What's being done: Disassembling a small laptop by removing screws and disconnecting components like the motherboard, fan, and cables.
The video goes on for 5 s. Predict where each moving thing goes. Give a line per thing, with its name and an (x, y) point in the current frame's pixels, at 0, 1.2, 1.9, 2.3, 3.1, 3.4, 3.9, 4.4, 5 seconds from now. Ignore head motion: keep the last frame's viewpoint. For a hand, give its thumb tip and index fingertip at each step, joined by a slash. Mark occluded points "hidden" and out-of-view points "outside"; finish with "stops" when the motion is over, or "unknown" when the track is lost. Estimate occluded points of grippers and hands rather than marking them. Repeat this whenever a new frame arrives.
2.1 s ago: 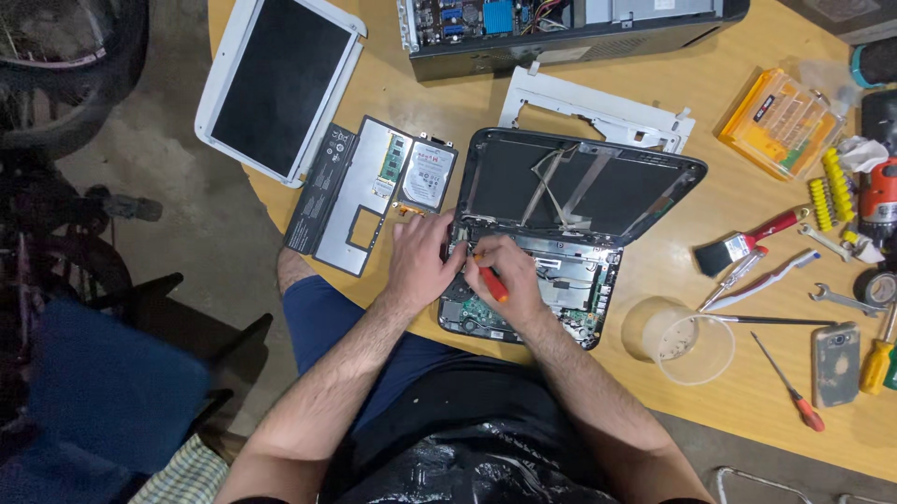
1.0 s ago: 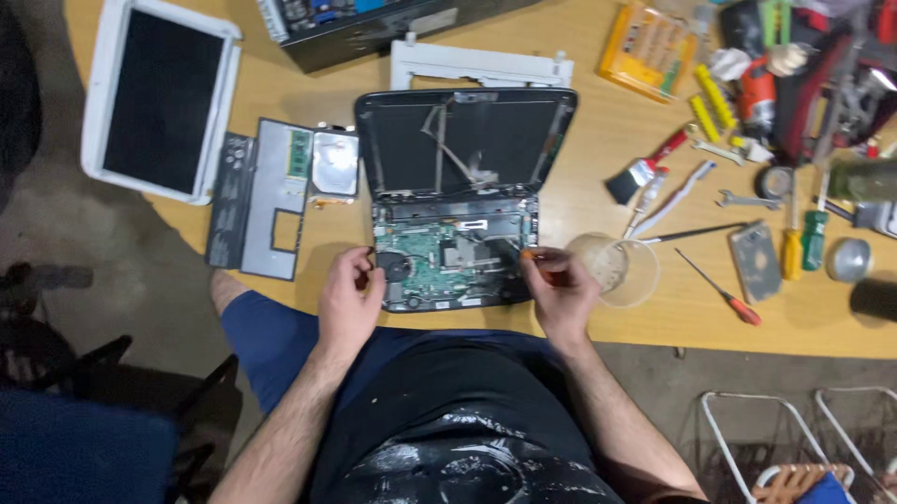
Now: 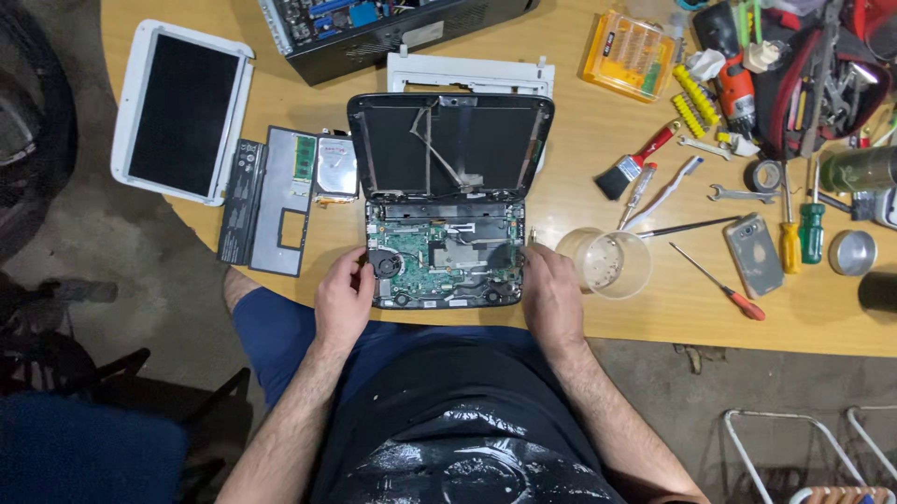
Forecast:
small orange screwdriver: (533, 245) (506, 270) stops
green laptop motherboard: (418, 259) (412, 263) (416, 265) (415, 265) (413, 265) (415, 262) (428, 242) (426, 237) (424, 262)
left hand: (368, 267)/(364, 250) (367, 270)/(364, 247) (396, 267)/(409, 247) (389, 262)/(387, 257) (376, 271)/(378, 266) (372, 275)/(379, 268) (375, 276)/(382, 270) (386, 278)/(387, 256) (367, 263)/(383, 262)
right hand: (529, 270)/(521, 250) (447, 283)/(453, 270) (442, 288)/(440, 271) (453, 279)/(446, 276) (453, 276)/(446, 271) (454, 258)/(446, 257) (472, 212)/(463, 229) (465, 203)/(462, 228) (472, 241)/(459, 258)

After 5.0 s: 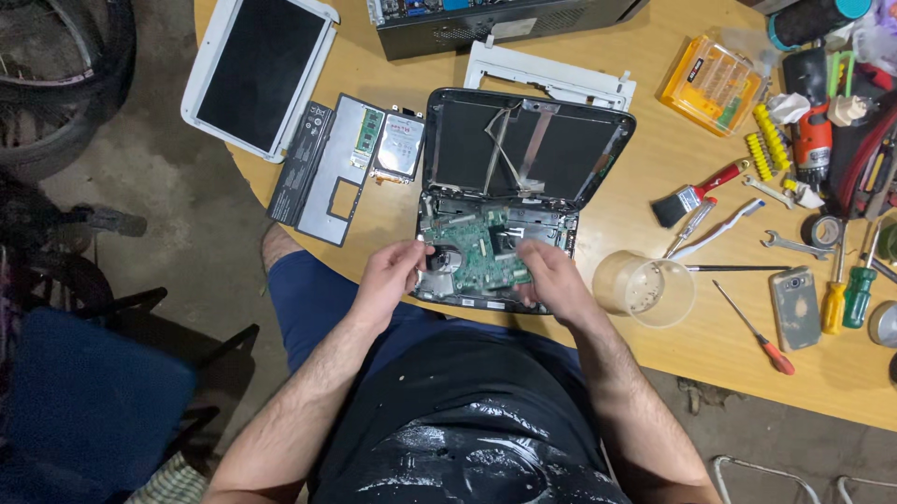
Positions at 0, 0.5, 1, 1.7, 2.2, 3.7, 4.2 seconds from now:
green laptop motherboard: (476, 255) (481, 281) (477, 285) (491, 301) (476, 281) (460, 314) (469, 311)
left hand: (417, 245)/(432, 247) (434, 272)/(436, 274) (430, 264)/(429, 255) (429, 311)/(444, 311) (426, 290)/(419, 281) (418, 318)/(420, 280) (408, 305)/(431, 270)
right hand: (525, 243)/(507, 257) (532, 292)/(525, 304) (520, 308)/(515, 298) (554, 281)/(553, 292) (536, 289)/(544, 278) (527, 334)/(530, 338) (517, 348)/(529, 353)

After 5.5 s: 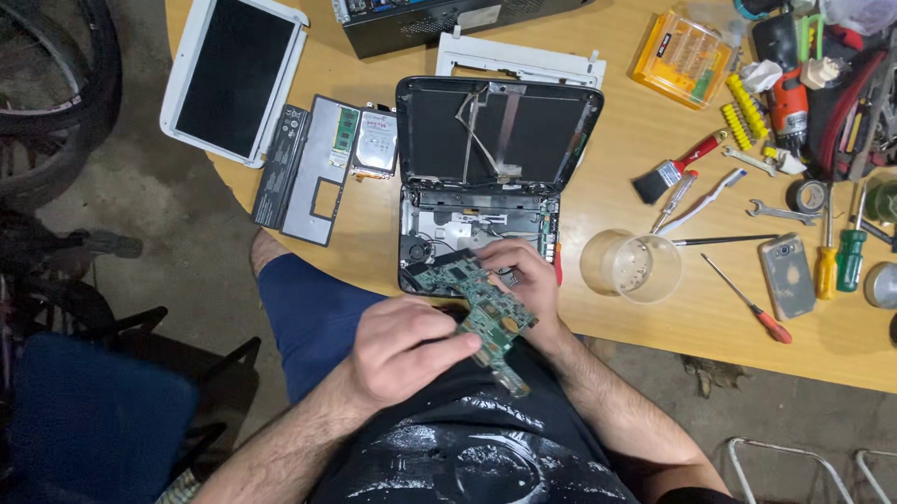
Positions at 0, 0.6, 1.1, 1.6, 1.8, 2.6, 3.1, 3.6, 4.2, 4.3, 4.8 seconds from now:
green laptop motherboard: (476, 304) (498, 283) (493, 268) (450, 271) (431, 271) (294, 152) (230, 90) (234, 96) stops
left hand: (465, 344)/(482, 344) (473, 336)/(482, 334) (433, 300)/(432, 275) (394, 283)/(400, 264) (380, 270)/(372, 254) (293, 199)/(282, 172) (252, 114)/(233, 105) (257, 122)/(235, 117) (277, 142)/(261, 135) (315, 166)/(309, 173) (427, 256)/(425, 234)
right hand: (478, 262)/(483, 265) (515, 239)/(522, 236) (539, 239)/(536, 250) (501, 272)/(497, 268) (477, 291)/(474, 280) (403, 242)/(395, 240) (397, 263)/(389, 256) (400, 258)/(392, 254) (425, 260)/(422, 264) (436, 267)/(437, 269) (531, 276)/(534, 283)

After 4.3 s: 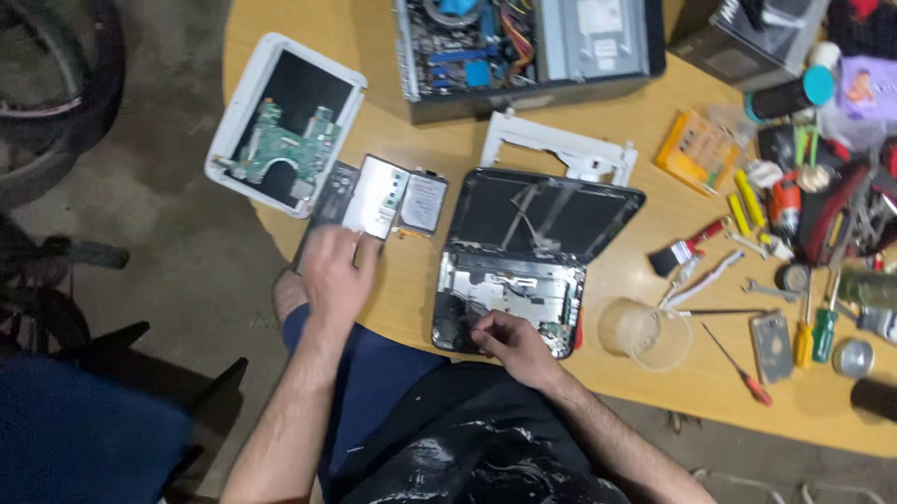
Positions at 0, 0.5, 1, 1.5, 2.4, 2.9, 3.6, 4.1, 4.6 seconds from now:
small orange screwdriver: (579, 330) (579, 330) (586, 331) (581, 327) (472, 329) (460, 328) (453, 331) hidden hidden
left hand: (368, 232)/(362, 239) (465, 321)/(464, 301) (471, 309)/(469, 312) (435, 332)/(432, 308) (435, 326)/(427, 292) stops
right hand: (474, 334)/(473, 334) (557, 343)/(558, 349) (583, 352)/(587, 337) (576, 347)/(586, 336) (465, 337)/(468, 318) (455, 332)/(455, 323) (447, 334)/(456, 332) (425, 335)/(435, 329) (428, 341)/(430, 331)

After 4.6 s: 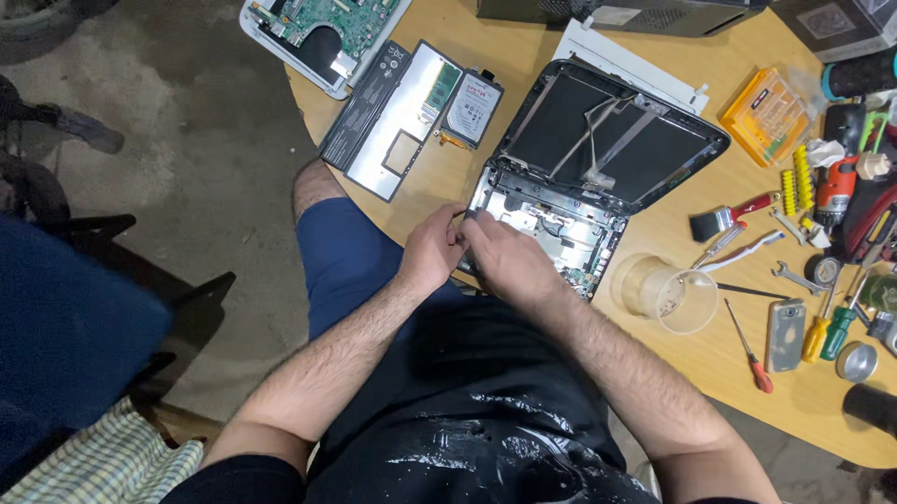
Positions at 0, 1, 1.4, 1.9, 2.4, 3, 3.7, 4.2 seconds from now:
left hand: (462, 244)/(463, 210) (467, 242)/(475, 222) stops
right hand: (468, 248)/(471, 240) (478, 239)/(482, 229) (478, 241)/(474, 231) stops

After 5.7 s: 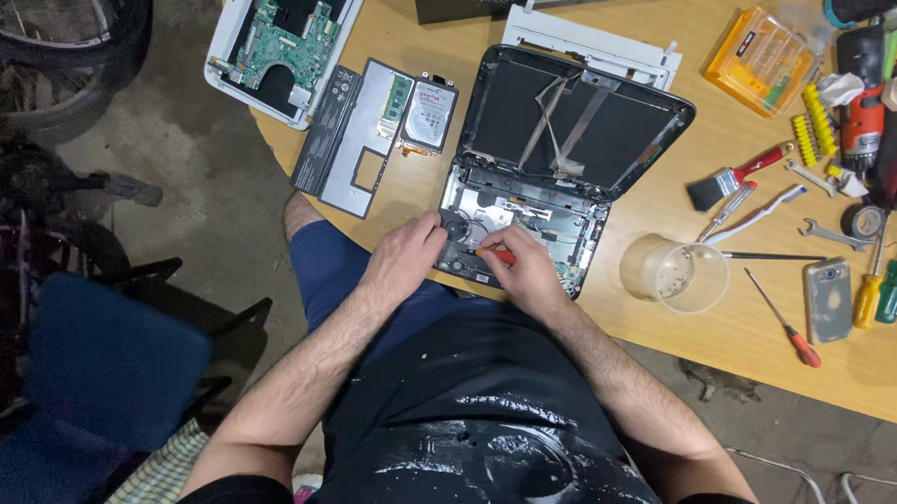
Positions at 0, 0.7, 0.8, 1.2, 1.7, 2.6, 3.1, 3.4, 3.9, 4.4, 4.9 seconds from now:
small orange screwdriver: (499, 255) (494, 251) (495, 250) (496, 251) (494, 254) (517, 252) (517, 259) (520, 265) (509, 278) hidden hidden
left hand: (440, 240)/(434, 241) (437, 233)/(433, 235) (437, 232)/(434, 234) (442, 228)/(429, 231) (437, 226)/(434, 225) (457, 242)/(463, 239) (485, 251)/(489, 246) (487, 250)/(494, 246) (480, 242)/(484, 236) (481, 246)/(485, 241) (482, 245)/(488, 234)
right hand: (482, 253)/(483, 246) (477, 248)/(479, 245) (477, 248)/(482, 246) (479, 249)/(483, 245) (479, 254)/(482, 249) (503, 267)/(501, 228) (493, 259)/(490, 254) (497, 255)/(492, 255) (510, 251)/(492, 249) (499, 256)/(485, 260) (509, 253)/(493, 256)

